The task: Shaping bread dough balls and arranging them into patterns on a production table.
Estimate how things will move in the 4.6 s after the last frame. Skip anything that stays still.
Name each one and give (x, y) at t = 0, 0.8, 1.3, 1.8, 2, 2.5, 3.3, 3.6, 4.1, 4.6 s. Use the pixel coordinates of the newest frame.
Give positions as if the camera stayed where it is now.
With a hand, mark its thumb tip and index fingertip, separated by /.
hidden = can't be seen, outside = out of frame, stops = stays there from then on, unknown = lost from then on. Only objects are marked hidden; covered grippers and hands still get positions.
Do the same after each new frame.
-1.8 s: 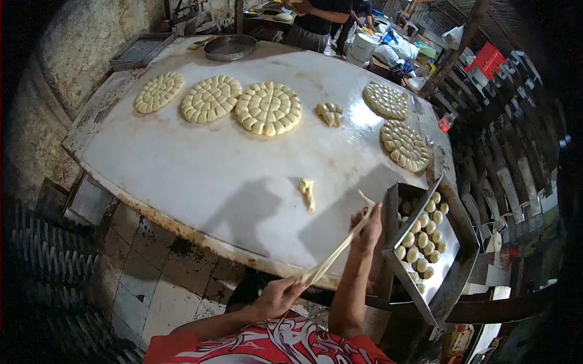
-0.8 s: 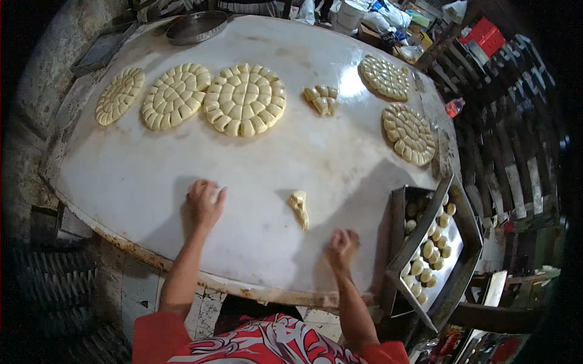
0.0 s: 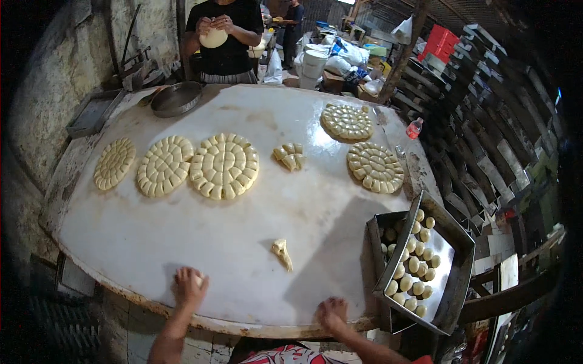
pale dough ball: (198, 281) hidden hidden (422, 238) hidden hidden hidden hidden hidden (427, 248)
pale dough ball: hidden hidden (394, 286) (439, 250) stops
pale dough ball: (281, 252) (281, 252) (281, 252) (281, 252) (281, 252) (283, 249) (222, 271) (229, 273) hidden hidden
pale dough ball: hidden hidden hidden hidden hidden hidden (304, 174) (306, 285) hidden hidden
left hand: (205, 279)/(197, 277) (239, 283)/(234, 283) (208, 291)/(201, 286) (428, 244)/(432, 230) (421, 242)/(430, 233) (287, 268)/(282, 250) (219, 265)/(219, 260) (234, 270)/(230, 268) (247, 282)/(241, 282) (247, 289)/(242, 290)
right hand: (319, 311)/(320, 306) (278, 306)/(283, 302) (398, 305)/(391, 293) (449, 245)/(449, 238) (476, 286)/(479, 269) (304, 302)/(305, 295) (307, 169)/(314, 171) (307, 288)/(311, 281) (260, 314)/(262, 304) (259, 304)/(264, 300)

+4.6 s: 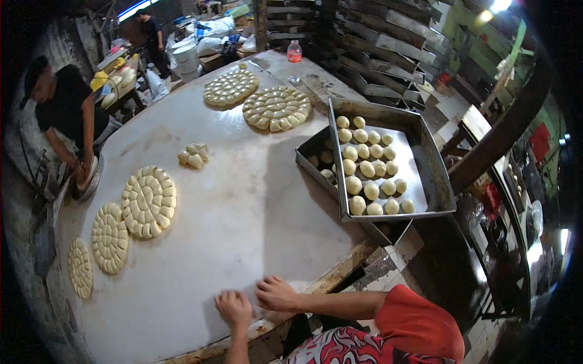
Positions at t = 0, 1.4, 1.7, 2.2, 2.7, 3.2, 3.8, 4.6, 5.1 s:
pale dough ball: hidden hidden (272, 261) (363, 123) (371, 123) stops
pale dough ball: hidden (340, 227) (385, 122) stops
pale dough ball: hidden hidden hidden hidden hidden (205, 159) (287, 304) (227, 304) (194, 300)
pale dough ball: hidden hidden hidden hidden hidden (212, 162) (296, 307) (287, 283) (281, 268)
left hand: (239, 293)/(236, 297) (226, 314)/(219, 317) (266, 253)/(263, 256) (363, 127)/(357, 112) (182, 275)/(167, 272) (187, 269)/(168, 264) (279, 293)/(273, 285) (214, 313)/(209, 312) (203, 298)/(198, 298)
right hand: (259, 298)/(261, 292) (350, 238)/(331, 228) (380, 126)/(379, 121) (442, 166)/(437, 137) (274, 242)/(270, 238) (197, 152)/(206, 148) (295, 300)/(285, 294) (271, 284)/(271, 276) (270, 289)/(265, 278)

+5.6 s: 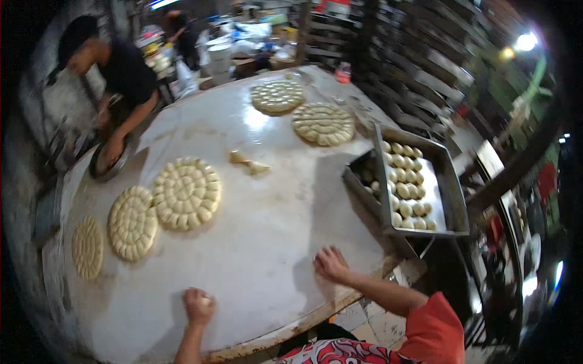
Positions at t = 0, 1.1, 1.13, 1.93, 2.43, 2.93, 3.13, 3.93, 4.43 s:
pale dough ball: (206, 300) hidden hidden (440, 229) stops
pale dough ball: hidden (370, 290) (388, 280) (430, 245) (445, 230) (381, 239) (335, 267) hidden hidden
pale dough ball: (258, 168) (258, 168) (258, 168) (258, 168) (258, 168) (258, 168) (258, 168) (262, 303) (323, 310)
left hand: (218, 297)/(212, 296) (218, 316)/(217, 318) (223, 318)/(221, 321) (437, 230)/(438, 220) (300, 271)/(296, 257) (253, 291)/(249, 285) (270, 241)/(264, 235) (265, 305)/(261, 302) (313, 315)/(308, 306)
right hand: (310, 265)/(313, 263) (369, 295)/(361, 287) (391, 289)/(382, 280) (446, 231)/(447, 228) (446, 227)/(447, 222) (387, 241)/(386, 230) (329, 252)/(329, 249) (335, 251)/(337, 252) (391, 275)/(386, 264)

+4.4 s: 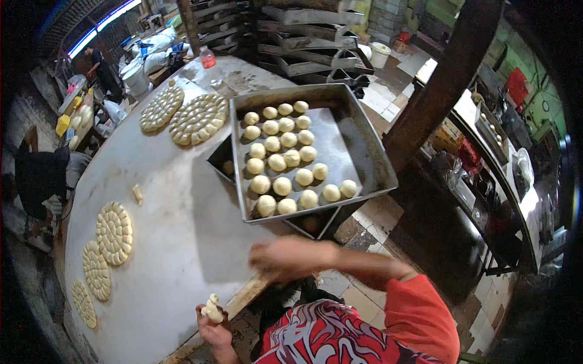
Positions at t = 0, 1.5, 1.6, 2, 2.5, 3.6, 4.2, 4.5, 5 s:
pale dough ball: (212, 310) hidden hidden (199, 311) (183, 300) (192, 304) (352, 165) (344, 167) (344, 167)
pale dough ball: (138, 194) (222, 267) (234, 253) hidden hidden hidden (360, 163) stops
left hand: (207, 315)/(204, 306) (206, 300)/(202, 300) (196, 298)/(192, 301) (200, 300)/(197, 304) (192, 294)/(189, 297) (196, 305)/(192, 303) (347, 172)/(348, 155) (273, 196)/(266, 180) (171, 329)/(154, 330)
right hand: (273, 269)/(262, 257) (230, 265)/(228, 257) (242, 253)/(243, 246) (248, 267)/(246, 261) (249, 252)/(249, 248) (274, 276)/(265, 266) (379, 164)/(385, 142) (320, 273)/(319, 266) (145, 234)/(154, 230)

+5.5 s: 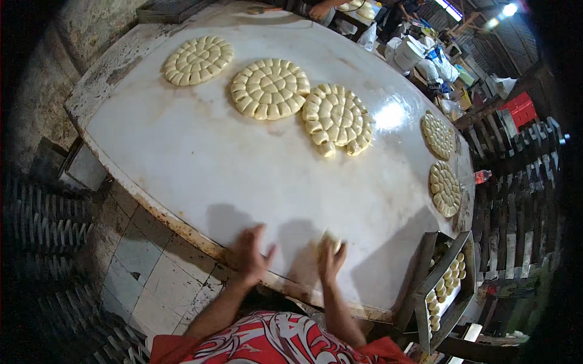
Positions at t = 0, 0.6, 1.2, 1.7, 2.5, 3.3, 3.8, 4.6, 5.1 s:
pale dough ball: (327, 240) hidden hidden hidden (274, 296) (444, 311) stops
pale dough ball: (335, 245) hidden hidden hidden (435, 309) (444, 318) stops
pale dough ball: hidden hidden hidden hidden hidden hidden (348, 152) (318, 324) (278, 274)
pale dough ball: hidden hidden hidden hidden hidden hidden (355, 149) (320, 324) (325, 294)
left hand: (277, 248)/(265, 229) (295, 238)/(290, 229) (325, 235)/(318, 228) (325, 229)/(322, 226) (293, 278)/(287, 273) (420, 273)/(428, 262) (221, 234)/(212, 217) (305, 296)/(298, 292) (282, 272)/(274, 265)
right hand: (327, 239)/(330, 240) (362, 263)/(371, 265) (349, 254)/(349, 255) (336, 252)/(337, 254) (433, 317)/(437, 310) (371, 331)/(374, 324) (358, 157)/(360, 164) (331, 326)/(325, 312) (335, 299)/(335, 288)

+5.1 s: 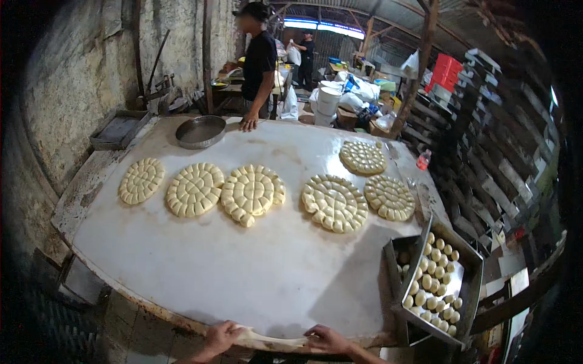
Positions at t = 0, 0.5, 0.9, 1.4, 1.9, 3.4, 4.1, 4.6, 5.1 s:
pale dough ball: (242, 333) hidden hidden hidden (221, 275) (457, 282) hidden hidden hidden
pale dough ball: (301, 341) (318, 337) hidden hidden hidden (464, 286) hidden hidden hidden
pale dough piece: hidden (243, 220) (243, 220) (243, 220) (243, 220) hidden (246, 221) (229, 317) (338, 306)
left hand: (242, 330)/(235, 326) (253, 320)/(248, 314) (241, 314)/(238, 311) (233, 296)/(230, 292) (229, 280)/(225, 277) (443, 266)/(450, 254) (210, 314)/(191, 300) (231, 326)/(220, 311) (248, 296)/(237, 293)
right hand: (306, 341)/(303, 332) (320, 329)/(324, 323) (295, 331)/(297, 325) (319, 329)/(321, 325) (327, 321)/(330, 317) (490, 339)/(494, 325) (253, 214)/(263, 220) (247, 308)/(248, 310) (326, 299)/(332, 296)

